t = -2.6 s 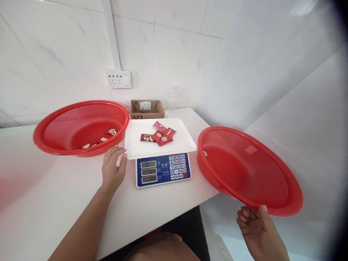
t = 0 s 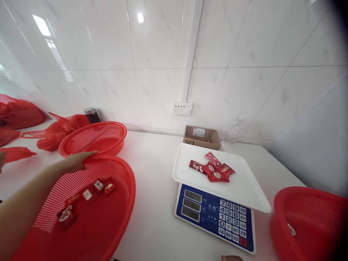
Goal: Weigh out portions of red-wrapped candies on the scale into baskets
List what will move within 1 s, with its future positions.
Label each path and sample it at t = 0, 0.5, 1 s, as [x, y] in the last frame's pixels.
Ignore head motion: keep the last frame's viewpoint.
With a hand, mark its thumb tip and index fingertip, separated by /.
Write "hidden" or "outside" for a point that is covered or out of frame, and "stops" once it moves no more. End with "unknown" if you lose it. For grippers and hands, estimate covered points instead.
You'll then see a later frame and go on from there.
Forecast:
red plastic basket: hidden [41, 181] [80, 158]
red plastic basket: [94, 140] [94, 140] [118, 140]

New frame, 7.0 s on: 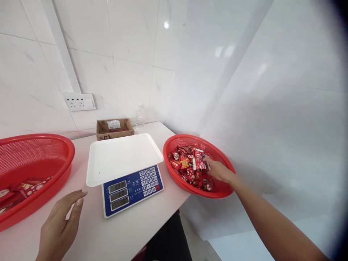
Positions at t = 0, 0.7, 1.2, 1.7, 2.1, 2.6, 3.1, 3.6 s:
dark red square candy: hidden hidden hidden [137, 151] [117, 151] [112, 158] stops
dark red candy packet: hidden hidden hidden [142, 156] [143, 147] [142, 153] stops
left hand: [80, 201]/[84, 194] [85, 201]/[88, 193] [91, 196]/[94, 189] [143, 151]/[142, 147] [122, 154]/[119, 145] [118, 162]/[117, 156] [124, 171]/[122, 162] [114, 177]/[114, 167]
right hand: [210, 172]/[200, 162] [203, 189]/[194, 164] [209, 155]/[205, 155] [143, 143]/[139, 140] [141, 142]/[137, 134] [179, 161]/[173, 153] [181, 164]/[179, 158] unknown

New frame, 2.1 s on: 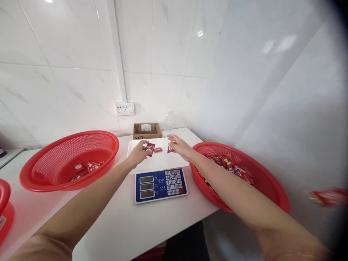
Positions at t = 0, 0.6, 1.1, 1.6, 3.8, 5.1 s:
left hand: [153, 151]/[151, 144] [149, 157]/[148, 153] [154, 165]/[152, 159] [146, 168]/[146, 161] [123, 187]/[123, 182] [121, 190]/[121, 184]
right hand: [169, 143]/[166, 136] [206, 168]/[200, 159] [209, 172]/[207, 166] unknown

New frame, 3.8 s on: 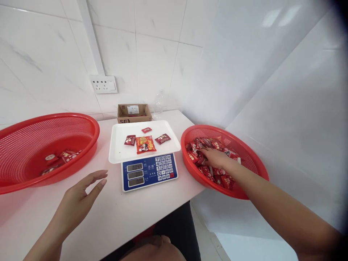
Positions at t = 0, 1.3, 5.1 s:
left hand: [105, 181]/[105, 174] [102, 184]/[103, 176] [146, 151]/[141, 130]
right hand: [205, 162]/[198, 152] [161, 143]/[156, 133] [164, 192]/[163, 197]

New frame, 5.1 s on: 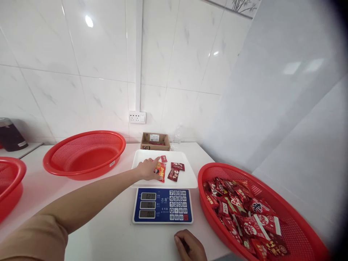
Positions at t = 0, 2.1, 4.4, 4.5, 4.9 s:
dark red candy packet: [178, 166] [178, 167] [97, 156] stops
orange and red candy packet: [160, 171] [103, 154] stops
dark red candy packet: [173, 175] [174, 176] [90, 169] stops
left hand: [163, 180]/[161, 157] [179, 173]/[174, 159] [157, 190]/[158, 183] [156, 190]/[156, 183] [159, 187]/[159, 179]

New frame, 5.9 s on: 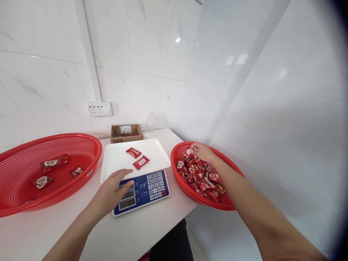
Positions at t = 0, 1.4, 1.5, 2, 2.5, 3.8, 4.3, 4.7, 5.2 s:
red and white candy packet: hidden [124, 157] [125, 157] [124, 159] [113, 175] [156, 195] [170, 199] [163, 201] [162, 203]
square red candy packet: hidden [162, 154] [163, 154] [152, 151] [146, 158] [155, 155] stops
small red and white candy: [188, 153] [150, 157] [150, 157] [150, 157] [136, 159] [137, 157] [137, 157] [137, 159] [133, 167]
left hand: [131, 180]/[133, 171] [125, 157]/[124, 153] [124, 156]/[125, 152] [122, 154]/[120, 155] [114, 173]/[114, 169] [144, 186]/[146, 177] [139, 171]/[138, 172] [145, 165]/[145, 157] [152, 205]/[154, 188]
right hand: [191, 151]/[190, 149] [156, 153]/[154, 148] [158, 151]/[156, 146] [148, 150]/[145, 147] [144, 161]/[140, 160] [157, 199]/[159, 203] [171, 202]/[172, 207] [165, 204]/[163, 207] [162, 206]/[159, 207]

